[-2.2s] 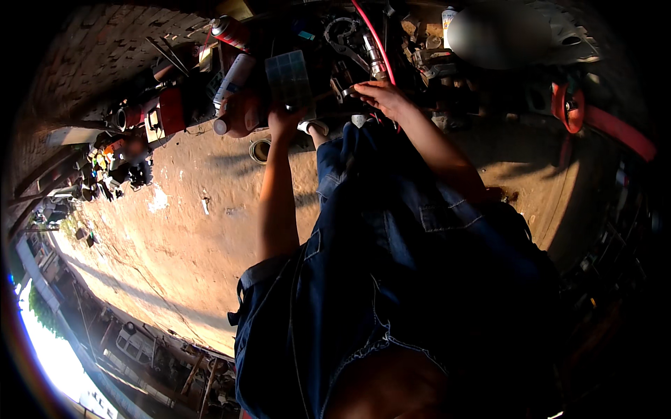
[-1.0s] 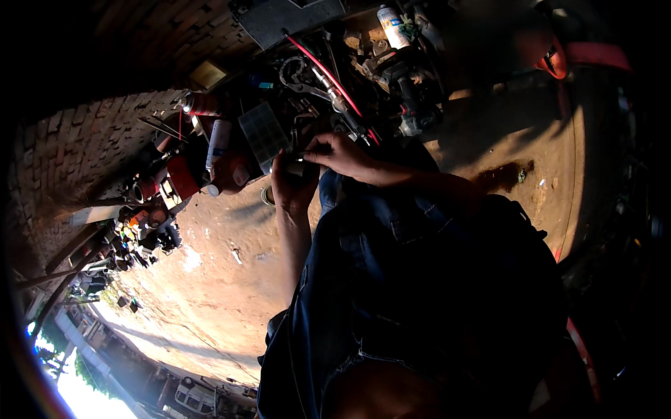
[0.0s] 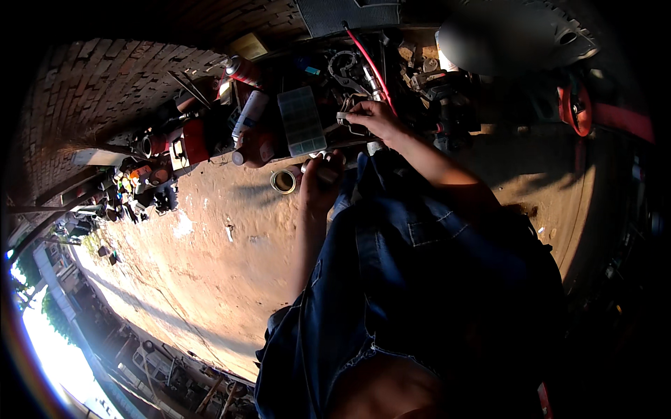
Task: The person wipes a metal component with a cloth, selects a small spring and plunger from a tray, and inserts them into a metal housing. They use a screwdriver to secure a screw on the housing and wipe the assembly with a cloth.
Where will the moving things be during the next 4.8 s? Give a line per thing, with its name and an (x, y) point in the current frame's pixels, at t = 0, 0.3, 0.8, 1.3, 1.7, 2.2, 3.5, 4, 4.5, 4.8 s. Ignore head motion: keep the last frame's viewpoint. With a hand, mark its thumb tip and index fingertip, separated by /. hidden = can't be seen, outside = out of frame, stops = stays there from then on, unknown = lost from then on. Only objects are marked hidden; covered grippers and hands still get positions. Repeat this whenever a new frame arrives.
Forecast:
dark deep socket: (328, 174) (317, 185) (304, 196) (318, 175) (328, 159) (334, 169) (333, 177) (325, 187) stops
small metal ring: (342, 117) (323, 82) (276, 62) hidden hidden hidden hidden hidden hidden hidden
black and silver air ratchet: (375, 89) (375, 89) (375, 89) (375, 89) (375, 89) (375, 89) (375, 89) (375, 89) (378, 109) (373, 97)
left hand: (316, 158)/(323, 155) (306, 170)/(314, 167) (292, 183)/(297, 179) (295, 148)/(306, 142) (318, 142)/(325, 138) (324, 150)/(327, 155) (319, 166)/(324, 163) (317, 172)/(317, 176) (321, 174)/(322, 177) (317, 172)/(318, 172)
right hand: (345, 117)/(348, 118) (324, 82)/(329, 84) (269, 60)/(272, 65) (282, 186)/(305, 200) (369, 271)/(394, 221) (456, 367)/(494, 307) (489, 142)/(496, 129) (387, 145)/(403, 135) (382, 143)/(398, 124) (364, 108)/(375, 123)

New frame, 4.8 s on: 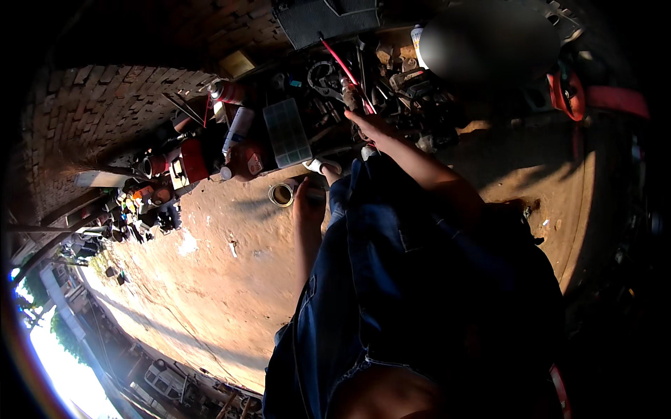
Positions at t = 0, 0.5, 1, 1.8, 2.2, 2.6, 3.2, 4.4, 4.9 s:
dark deep socket: (316, 194) (311, 198) (307, 210) (307, 205) (305, 206) (313, 197) (321, 203) (323, 194) (323, 195)
black and silver air ratchet: (352, 103) (331, 136) stops
cordless impact wrench: (421, 103) (421, 103) (421, 103) (421, 103) (421, 103) (430, 110) (446, 109) (443, 126) (431, 117)
left hand: (305, 181)/(306, 181) (302, 184)/(303, 184) (299, 195)/(298, 198) (299, 194)/(299, 197) (297, 195)/(300, 199) (318, 195)/(311, 182) (317, 189)/(317, 190) (323, 181)/(324, 184) (322, 187)/(320, 184)
right hand: (346, 114)/(358, 128) (341, 157)/(356, 158) (346, 96)/(347, 96) (340, 114)/(341, 113) (396, 121)/(404, 110) (420, 114)/(435, 109) (443, 106)/(443, 112) (440, 121)/(443, 123) (425, 106)/(435, 105)

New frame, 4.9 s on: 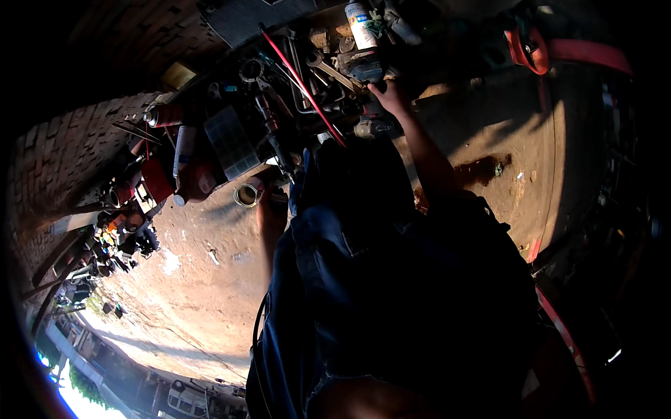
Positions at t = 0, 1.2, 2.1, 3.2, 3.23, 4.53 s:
dark deep socket: (278, 198) (283, 197) (286, 200) (297, 217) (298, 216) hidden
left hand: (275, 191)/(273, 187) (276, 186)/(278, 189) (279, 188)/(282, 192) (287, 203)/(289, 205) (289, 203)/(291, 205) (438, 169)/(437, 171)
right hand: (369, 84)/(380, 80) (428, 55)/(430, 58) (392, 87)/(391, 81) (388, 90)/(386, 85) (390, 89)/(388, 85) (448, 165)/(440, 159)

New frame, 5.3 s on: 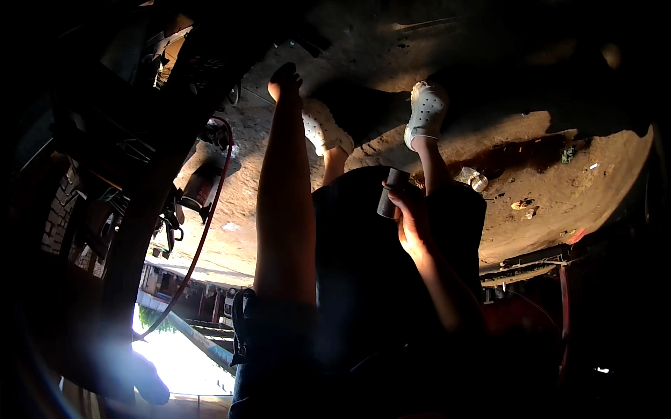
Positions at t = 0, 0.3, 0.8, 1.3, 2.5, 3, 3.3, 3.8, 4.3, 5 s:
clear plastic compartment box: (101, 307) (101, 307) (101, 307) (101, 307) (101, 307) (101, 307) (101, 307) (101, 307) (100, 297) (84, 342)
dark deep socket: (392, 193) (379, 194) (390, 161) (429, 375) (129, 320) (106, 289) hidden hidden hidden hidden
silver socket: hidden hidden (322, 100) (383, 392) (187, 366) (173, 368) (147, 363) (143, 362) (135, 352) (142, 337)
left hand: (292, 66)/(289, 63) (268, 43)/(262, 43) (328, 115)/(339, 113) (372, 411)/(403, 385) (193, 370)/(189, 365) (176, 371)/(170, 365) (150, 366)/(144, 359) (142, 367)/(134, 351) (136, 356)/(128, 344) (141, 340)/(135, 330)
right hand: (388, 194)/(390, 178) (375, 205)/(369, 178) (395, 159)/(389, 151) (418, 378)/(423, 362) (114, 318)/(116, 313) (88, 296)/(93, 272) (86, 284)/(91, 278) (117, 285)/(107, 281) (113, 285)/(109, 270) (83, 321)/(80, 301)

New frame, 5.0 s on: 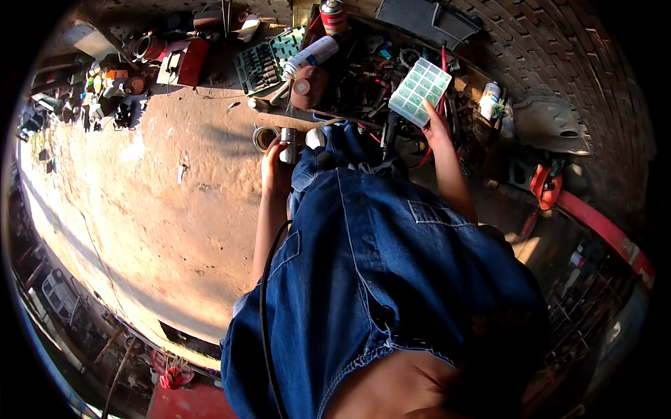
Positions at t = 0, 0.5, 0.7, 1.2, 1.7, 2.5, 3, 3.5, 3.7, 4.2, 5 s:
clear plastic compartment box: (419, 91) (431, 98) (416, 89) (393, 61) (382, 60) stops
silver socket: (287, 145) (305, 140) (308, 141) (300, 149) (302, 147) (285, 160) (347, 105) (367, 106) (368, 105) (360, 128) (331, 139)
dark metal sleeve: hidden hidden hidden hidden hidden (352, 84) (374, 126) (378, 138) (391, 127) (382, 115) (358, 113)
left hand: (281, 145)/(288, 132) (296, 137)/(308, 130) (294, 136)/(310, 129) (286, 147)/(302, 141) (291, 146)/(305, 140) (275, 158)/(287, 149) (353, 112)/(346, 81) (374, 128)/(373, 97) (379, 127)/(373, 95) (362, 128)/(363, 119) (332, 112)/(347, 121)
right hand: (425, 101)/(422, 100) (431, 106)/(427, 108) (422, 96)/(418, 97) (400, 71)/(401, 78) (365, 102)/(371, 98) (362, 85)/(359, 83) (373, 114)/(367, 115) (378, 133)/(370, 127) (393, 136)/(389, 120) (381, 131)/(398, 100) (369, 128)/(381, 104)

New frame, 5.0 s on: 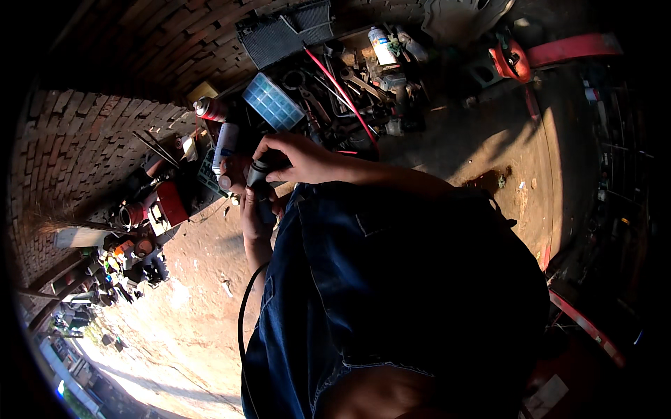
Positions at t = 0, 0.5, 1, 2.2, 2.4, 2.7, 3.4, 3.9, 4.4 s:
silver socket: (262, 204) (259, 203) (254, 210) (300, 212) (302, 209) (303, 206) (307, 195) (303, 198) (305, 251)
dark metal sleeve: (259, 174) (249, 180) (250, 185) (293, 189) (296, 187) (296, 186) (303, 175) (301, 178) (303, 231)
left hand: (245, 188)/(265, 182) (230, 186)/(253, 169) (232, 199)/(242, 179) (283, 204)/(280, 186) (286, 198)/(282, 182) (285, 197)/(283, 183) (290, 182)/(294, 165) (286, 185)/(291, 165) (293, 241)/(294, 222)
right hand: (272, 178)/(261, 157) (266, 192)/(251, 177) (277, 208)/(271, 202) (402, 57)/(413, 47) (407, 63)/(415, 51) (407, 66)/(412, 54) (405, 115)/(421, 104) (414, 106)/(409, 111) (423, 139)/(415, 138)

